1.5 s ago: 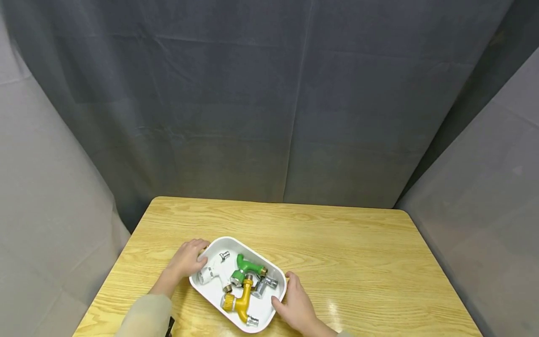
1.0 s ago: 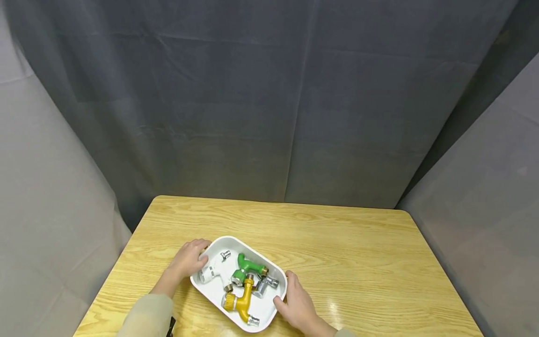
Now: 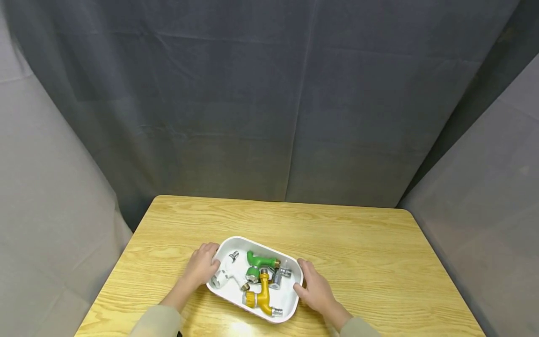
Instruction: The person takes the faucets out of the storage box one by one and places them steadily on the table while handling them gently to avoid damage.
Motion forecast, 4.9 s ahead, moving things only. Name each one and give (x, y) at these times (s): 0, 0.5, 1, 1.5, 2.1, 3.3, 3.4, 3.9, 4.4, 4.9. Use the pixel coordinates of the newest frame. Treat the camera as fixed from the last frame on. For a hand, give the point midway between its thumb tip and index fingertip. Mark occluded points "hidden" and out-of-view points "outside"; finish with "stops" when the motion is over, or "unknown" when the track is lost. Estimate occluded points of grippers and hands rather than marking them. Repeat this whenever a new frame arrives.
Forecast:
white plastic storage box: (254, 280) (262, 279) (271, 278) (279, 275) (289, 273) (295, 272) stops
white faucet: (227, 271) (234, 273) (240, 275) (250, 275) (259, 275) (266, 274) stops
yellow faucet: (263, 298) (272, 296) (281, 295) (290, 291) (300, 289) (306, 288) stops
green faucet: (259, 262) (264, 263) (270, 262) (275, 260) (283, 259) (289, 258) stops
left hand: (229, 250) (235, 252) (240, 255) (246, 256) (255, 257) (262, 257) stops
right hand: (303, 268) (310, 265) (316, 262) (323, 257) (330, 252) (341, 255) (341, 257) (342, 264) stops

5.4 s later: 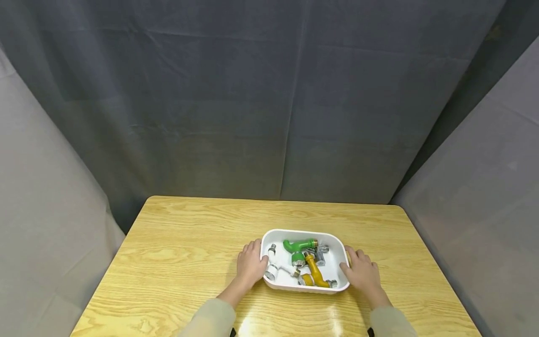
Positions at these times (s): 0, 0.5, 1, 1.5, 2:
left hand: (272, 245) (273, 240) (273, 240) (274, 239) (289, 249)

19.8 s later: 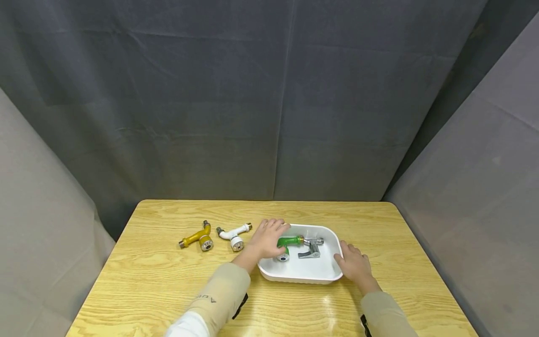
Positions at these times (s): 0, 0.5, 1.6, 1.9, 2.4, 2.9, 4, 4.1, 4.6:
green faucet: (286, 243) (286, 243) (290, 247) (290, 248) (290, 249) (290, 248) (287, 238) (285, 238) (271, 234)
left hand: (296, 234) (297, 242) (295, 249) (296, 251) (297, 252) (298, 250) (295, 242) (293, 242) (280, 239)

